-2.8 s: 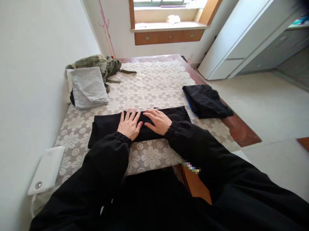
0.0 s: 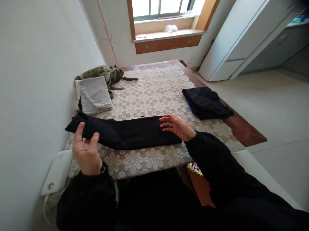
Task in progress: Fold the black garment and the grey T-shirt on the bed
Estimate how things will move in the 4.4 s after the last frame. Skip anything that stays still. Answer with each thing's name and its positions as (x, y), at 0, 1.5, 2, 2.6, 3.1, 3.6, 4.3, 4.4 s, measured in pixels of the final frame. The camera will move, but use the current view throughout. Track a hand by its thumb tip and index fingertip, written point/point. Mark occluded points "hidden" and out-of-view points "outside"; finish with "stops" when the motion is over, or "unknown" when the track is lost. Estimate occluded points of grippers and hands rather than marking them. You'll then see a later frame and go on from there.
right hand: (170, 116)/(164, 117) (171, 130)/(168, 123) (171, 128)/(166, 118) (168, 127)/(166, 114) (169, 129)/(170, 113) (169, 128)/(169, 116) (156, 136)/(148, 126) (156, 136)/(148, 126)

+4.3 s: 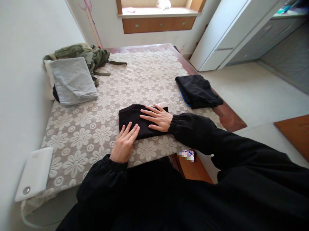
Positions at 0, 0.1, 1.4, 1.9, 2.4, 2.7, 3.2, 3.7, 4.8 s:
left hand: (127, 144)/(141, 127) (126, 145)/(140, 127) (133, 139)/(138, 129) (123, 136)/(116, 123) (123, 135)/(116, 124) (124, 135)/(119, 124) (125, 138)/(122, 126) (129, 151)/(124, 137) (124, 120)/(121, 113)
right hand: (148, 128)/(139, 118) (148, 128)/(139, 118) (139, 129)/(131, 125) (138, 128)/(125, 124) (132, 129)/(120, 128) (132, 129)/(119, 127) (130, 129)/(119, 123) (129, 130)/(119, 119) (132, 125)/(118, 114)

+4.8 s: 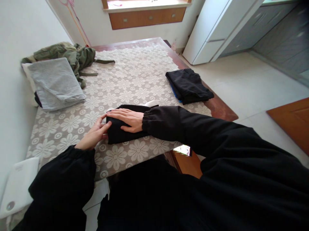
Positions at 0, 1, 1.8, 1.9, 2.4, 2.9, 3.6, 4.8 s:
black garment with white trim: (132, 124) (131, 124) (131, 124) (131, 124) (131, 124) (131, 124) (131, 122) (151, 95)
left hand: (113, 121)/(110, 114) (117, 121)/(117, 116) (117, 121)/(117, 116) (117, 121)/(117, 117) (117, 121)/(117, 117) (117, 120)/(117, 116) (110, 123)/(113, 116) (111, 117)/(105, 106)
right hand: (122, 126)/(105, 116) (122, 126)/(106, 116) (121, 127)/(106, 117) (121, 127)/(106, 117) (121, 127)/(106, 117) (121, 127)/(106, 117) (149, 112)/(150, 101) (162, 90)/(159, 86)

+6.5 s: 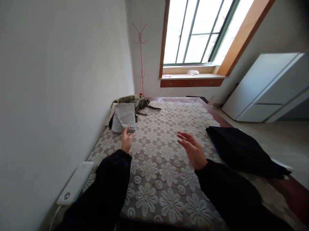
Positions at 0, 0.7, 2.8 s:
left hand: (136, 133)/(131, 128) (186, 194)/(195, 166) unknown

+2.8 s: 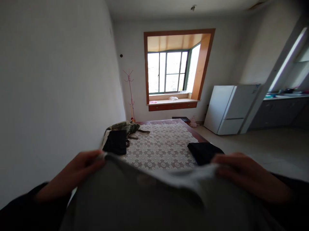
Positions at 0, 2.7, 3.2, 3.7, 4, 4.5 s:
grey T-shirt: hidden (150, 200) (150, 200) (149, 195) stops

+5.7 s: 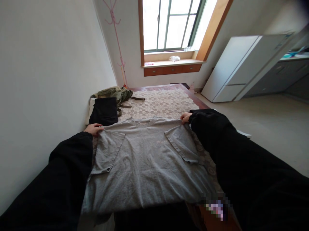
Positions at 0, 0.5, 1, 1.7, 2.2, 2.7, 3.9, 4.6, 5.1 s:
grey T-shirt: (145, 165) (145, 167) (146, 168) (148, 167) (149, 162) (145, 159) (145, 159) (148, 157) (147, 157)
left hand: (107, 127)/(103, 128) (110, 127)/(107, 127) (124, 119)/(122, 121) (127, 121)/(128, 119) (118, 130)/(121, 126) (116, 136)/(116, 129) (124, 134)/(123, 134) (125, 133)/(124, 130) (125, 134)/(119, 125)
right hand: (179, 125)/(181, 124) (172, 124)/(175, 121) (155, 119)/(158, 119) (158, 118)/(159, 116) (186, 124)/(178, 123) (182, 125)/(183, 125) (163, 131)/(163, 130) (163, 130)/(162, 129) (161, 130)/(161, 121)

